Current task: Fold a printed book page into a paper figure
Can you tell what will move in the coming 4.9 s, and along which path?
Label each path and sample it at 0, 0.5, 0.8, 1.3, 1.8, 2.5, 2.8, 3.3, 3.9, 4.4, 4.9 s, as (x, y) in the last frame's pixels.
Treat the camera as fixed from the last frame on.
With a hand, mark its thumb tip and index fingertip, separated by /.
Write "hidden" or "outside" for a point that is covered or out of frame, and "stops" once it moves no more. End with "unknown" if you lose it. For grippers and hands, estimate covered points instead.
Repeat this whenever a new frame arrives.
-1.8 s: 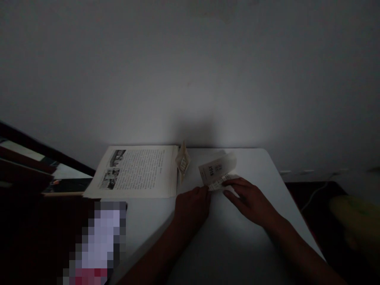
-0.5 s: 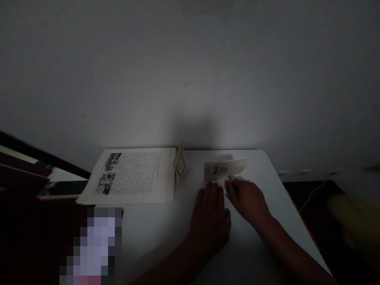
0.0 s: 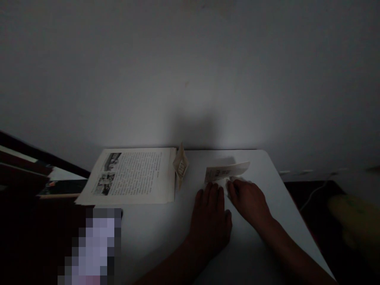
left hand: (228, 212)/(224, 190) (228, 212)/(222, 189) (228, 213)/(223, 190) (227, 214)/(219, 190) (226, 213)/(215, 189) (227, 213)/(214, 188) (226, 213)/(214, 189) (227, 213)/(223, 194) (226, 213)/(215, 191) stops
right hand: (229, 183)/(233, 194) (229, 183)/(233, 193) (229, 183)/(232, 192) (229, 183)/(233, 192) (229, 183)/(233, 192) (229, 183)/(233, 192) (229, 183)/(232, 192) (227, 183)/(232, 193) (228, 194)/(237, 191) (238, 201)/(242, 195) (247, 199)/(251, 201)

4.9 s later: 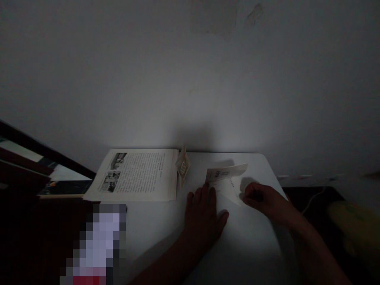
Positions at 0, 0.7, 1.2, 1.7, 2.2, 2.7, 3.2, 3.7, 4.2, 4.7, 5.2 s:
folded printed book page: (226, 179) (224, 176) (224, 175) (222, 172) (222, 173) (222, 174) (223, 176) (225, 176) (230, 187) (235, 213) (236, 220)
left hand: (225, 212)/(215, 190) (224, 212)/(220, 192) (225, 212)/(220, 193) (227, 212)/(222, 194) (225, 212)/(222, 191) (225, 213)/(221, 195) (225, 213)/(221, 195) (221, 209)/(218, 194) (213, 196)/(203, 186) (210, 200)/(211, 196) (211, 201)/(214, 196)
right hand: (244, 198)/(248, 200) (224, 197)/(216, 191) (230, 189)/(225, 183) (228, 189)/(225, 183) (222, 187)/(225, 182) (227, 192)/(229, 185) (240, 203)/(241, 193) (237, 178)/(243, 165) (244, 184)/(244, 179) (244, 199)/(238, 194) (245, 197)/(237, 192)

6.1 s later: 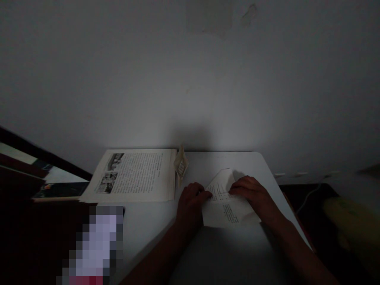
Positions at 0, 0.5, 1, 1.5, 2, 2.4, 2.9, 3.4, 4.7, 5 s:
folded printed book page: (227, 202) (224, 190) (222, 184) (220, 182) (218, 181) stops
left hand: (206, 197)/(210, 196) (207, 200)/(206, 200) (207, 195)/(201, 197) (208, 194)/(201, 195) (208, 194)/(201, 195) (208, 194)/(200, 196) (204, 194)/(198, 197) (202, 194)/(197, 198) (201, 195)/(200, 194) (202, 195)/(202, 195)
right hand: (236, 195)/(229, 194) (234, 199)/(231, 195) (230, 194)/(230, 191) (229, 192)/(235, 193) (214, 195)/(236, 167) (218, 193)/(237, 166) (228, 193)/(238, 167) (241, 192)/(243, 168) (233, 177)/(238, 163) (236, 177)/(239, 163)

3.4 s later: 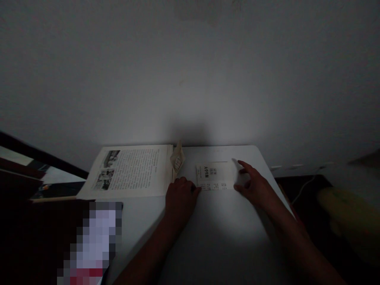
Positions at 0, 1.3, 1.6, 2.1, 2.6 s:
left hand: (199, 188)/(194, 192) (198, 189)/(197, 188) (199, 189)/(199, 189) (203, 190)/(199, 188) (202, 192)/(201, 186)
right hand: (237, 185)/(238, 162) (229, 170)/(234, 156) (232, 170)/(234, 157) (222, 175)/(228, 156) (231, 170)/(236, 156)

